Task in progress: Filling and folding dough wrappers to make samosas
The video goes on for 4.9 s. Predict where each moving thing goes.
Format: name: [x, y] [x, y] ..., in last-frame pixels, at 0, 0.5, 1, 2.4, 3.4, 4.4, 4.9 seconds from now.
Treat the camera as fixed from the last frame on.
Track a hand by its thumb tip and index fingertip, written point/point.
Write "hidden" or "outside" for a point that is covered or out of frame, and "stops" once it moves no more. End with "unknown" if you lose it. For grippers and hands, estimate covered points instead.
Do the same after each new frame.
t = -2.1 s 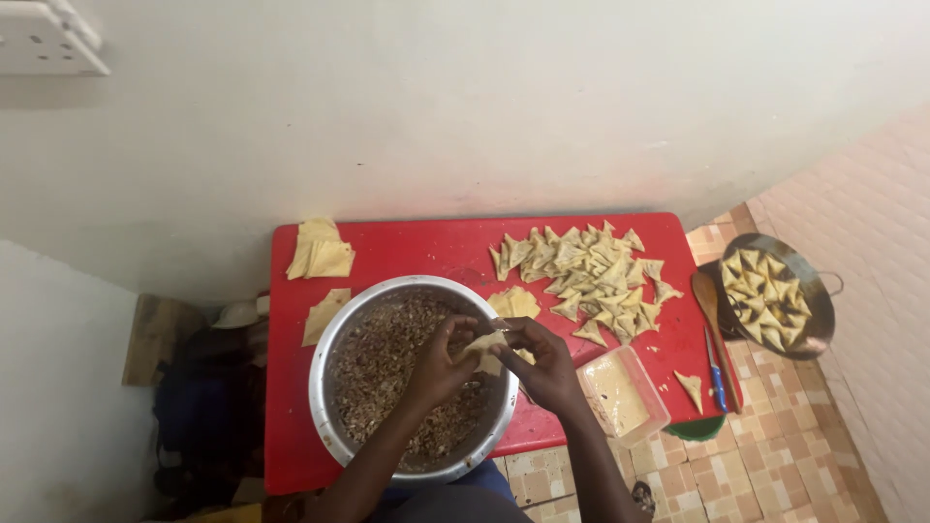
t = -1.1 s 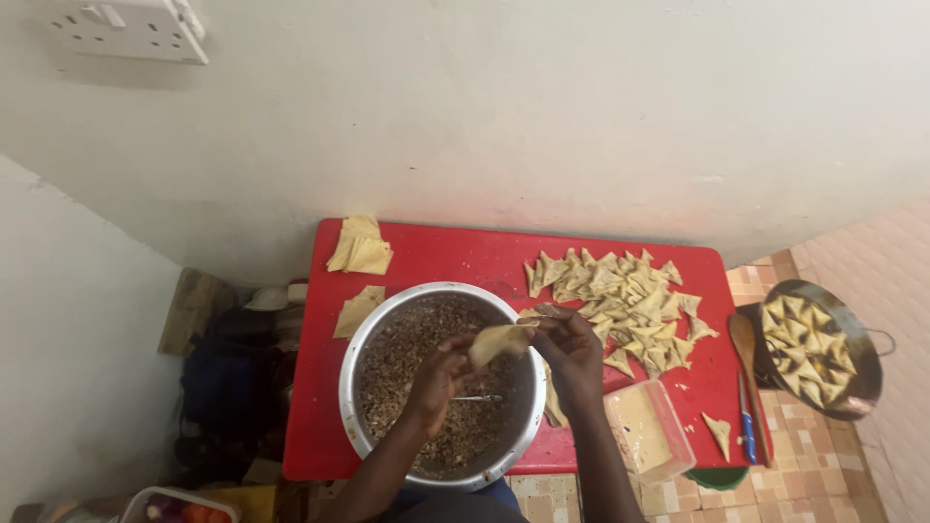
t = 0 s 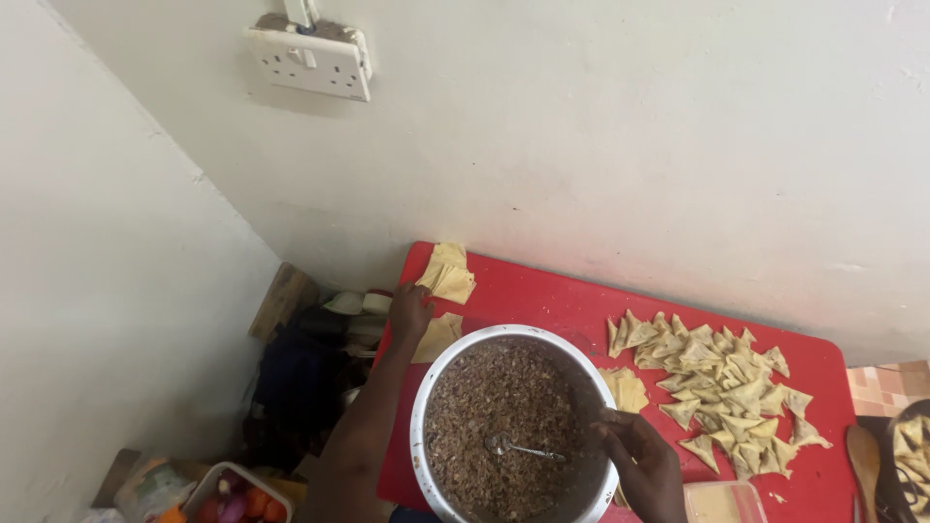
pale dough samosa wrapper: hidden hidden [466, 253] [556, 457] [455, 420] [477, 420] [461, 409]
left hand: [431, 302]/[429, 293] [425, 287]/[437, 282] [470, 251]/[465, 253] [564, 522]/[566, 399] [479, 445]/[466, 390] [485, 458]/[473, 391] [471, 441]/[462, 378]
right hand: [601, 433]/[604, 418] [621, 453]/[622, 445] [610, 455]/[612, 445] [572, 418]/[571, 389] [510, 417]/[513, 418] [517, 446]/[522, 437] [508, 491]/[504, 485]

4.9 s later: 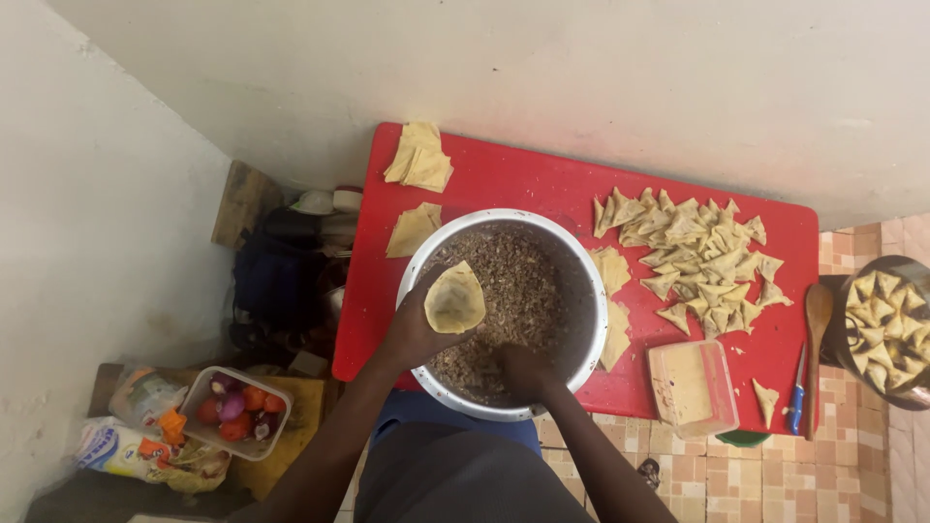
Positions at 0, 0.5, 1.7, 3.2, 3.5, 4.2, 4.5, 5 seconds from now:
pale dough samosa wrapper: [455, 299] [484, 305] [527, 325] [617, 338] [623, 341] [637, 331] [626, 331] [699, 359]
left hand: [467, 329]/[453, 268] [498, 336]/[491, 275] [544, 356]/[557, 335] [621, 342]/[616, 321] [626, 349]/[631, 334] [623, 339]/[631, 313] [617, 319]/[613, 291] [714, 384]/[694, 374]
right hand: [502, 369]/[497, 363] [560, 336]/[558, 332] [554, 356]/[542, 299] [660, 430]/[670, 411] [674, 416]/[700, 430] [633, 369]/[659, 341] [610, 363]/[654, 337] [690, 380]/[709, 369]

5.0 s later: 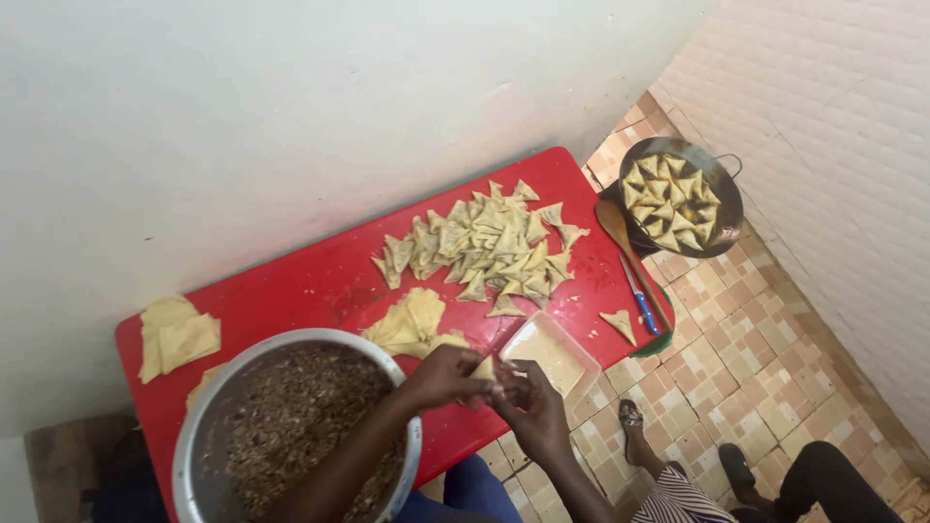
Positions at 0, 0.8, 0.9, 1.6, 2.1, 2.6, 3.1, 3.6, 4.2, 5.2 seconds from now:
pale dough samosa wrapper: [484, 372] [489, 270] hidden hidden hidden hidden hidden hidden hidden hidden
pale dough samosa wrapper: hidden [448, 365] [450, 364] [367, 405] [322, 433] [240, 471] [237, 502] [235, 507] [213, 488] [177, 514]
left hand: [499, 390]/[484, 390] [502, 281]/[503, 258] [459, 294]/[452, 271] [384, 436]/[396, 393] [328, 448]/[309, 417] [267, 460]/[202, 433] outside/[244, 447] [281, 507]/[261, 441] [241, 503]/[223, 467] outside/[179, 488]
right hand: [490, 393]/[502, 370] [458, 397]/[454, 373] [460, 395]/[456, 372] [415, 373]/[415, 355] [331, 432]/[333, 409] [215, 493]/[218, 478] [226, 457]/[220, 440] [196, 476]/[193, 469] [383, 412]/[390, 416] [363, 458]/[370, 456]

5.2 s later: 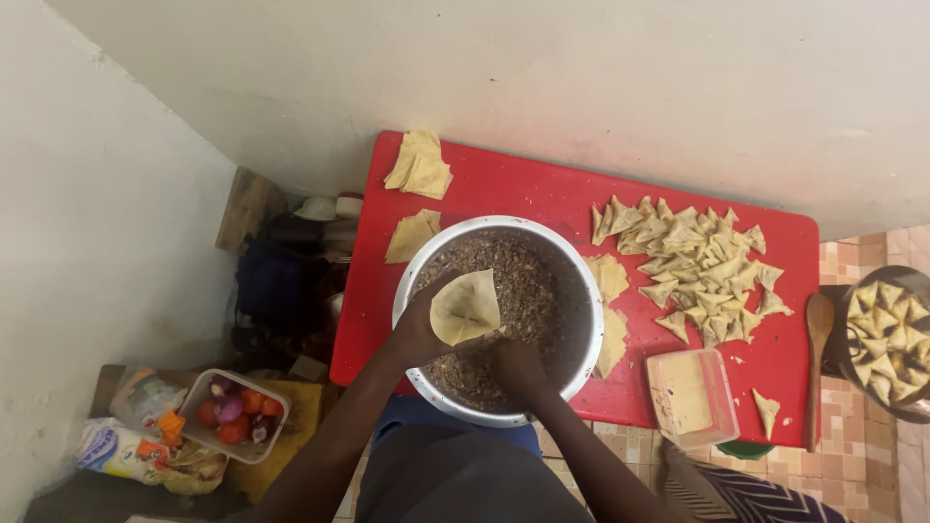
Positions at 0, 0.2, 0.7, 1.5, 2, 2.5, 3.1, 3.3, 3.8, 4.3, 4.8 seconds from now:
pale dough samosa wrapper: [465, 308] [468, 312] [487, 325] [476, 319] [511, 356] [517, 322] [515, 336] [527, 336] [542, 348] [608, 352] [631, 331]
left hand: [480, 333]/[480, 291] [487, 343]/[479, 294] [498, 353]/[490, 292] [496, 355]/[491, 291] [522, 387]/[530, 322] [531, 354]/[525, 306] [537, 359]/[538, 355] [535, 356]/[543, 343] [555, 388]/[577, 353] [600, 348]/[599, 338] [627, 333]/[618, 319]
right hand: [497, 361]/[497, 363] [506, 387]/[504, 387] [558, 353]/[556, 358] [535, 360]/[534, 333] [523, 327]/[532, 304] [542, 365]/[545, 319] [538, 362]/[534, 314] [536, 343]/[554, 314] [570, 371]/[549, 348] [639, 368]/[660, 348] [669, 447]/[680, 427]

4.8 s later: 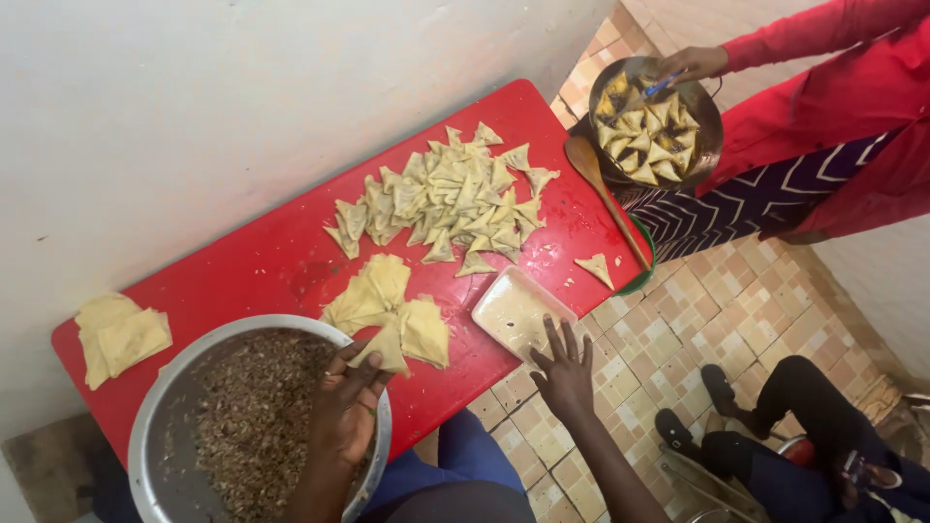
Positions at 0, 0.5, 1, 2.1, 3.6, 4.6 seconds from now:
pale dough samosa wrapper: [382, 350] [388, 358] [360, 439] [433, 369] hidden hidden
folded dough wrappers: hidden hidden hidden [368, 300] [376, 278] [392, 335]
left hand: [375, 358]/[365, 348] [397, 363]/[391, 338] [373, 464]/[364, 411] [452, 389]/[439, 375] [226, 438]/[225, 428] [295, 409]/[294, 387]
right hand: [533, 376]/[529, 352] [519, 357]/[546, 354] [348, 511]/[356, 473] [445, 389]/[455, 360] [376, 284]/[401, 290] [408, 317]/[410, 301]

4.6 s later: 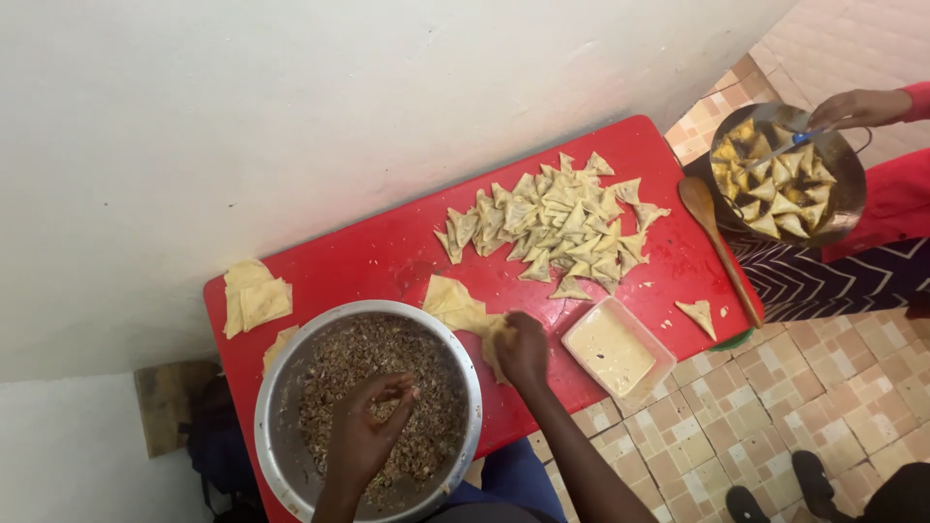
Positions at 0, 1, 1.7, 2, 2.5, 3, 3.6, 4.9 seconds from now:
folded dough wrappers: [461, 309] [468, 289] [500, 339] [504, 360] stops
pale dough wrapper: [439, 293] [439, 293] [439, 293] [430, 289] [458, 286] [410, 423] [332, 467] [297, 482]
left hand: [414, 395]/[413, 374] [410, 424]/[411, 407] [438, 424]/[438, 407] [416, 434]/[415, 416] [392, 440]/[388, 422] [428, 370]/[430, 359] [391, 408]/[381, 376] [376, 407]/[361, 379]
right hand: [503, 331]/[505, 316] [465, 297]/[485, 264] [512, 349]/[527, 318] [459, 300]/[437, 279] [474, 278]/[470, 274] [442, 375]/[442, 351] [406, 392]/[403, 363] [394, 389]/[390, 367]

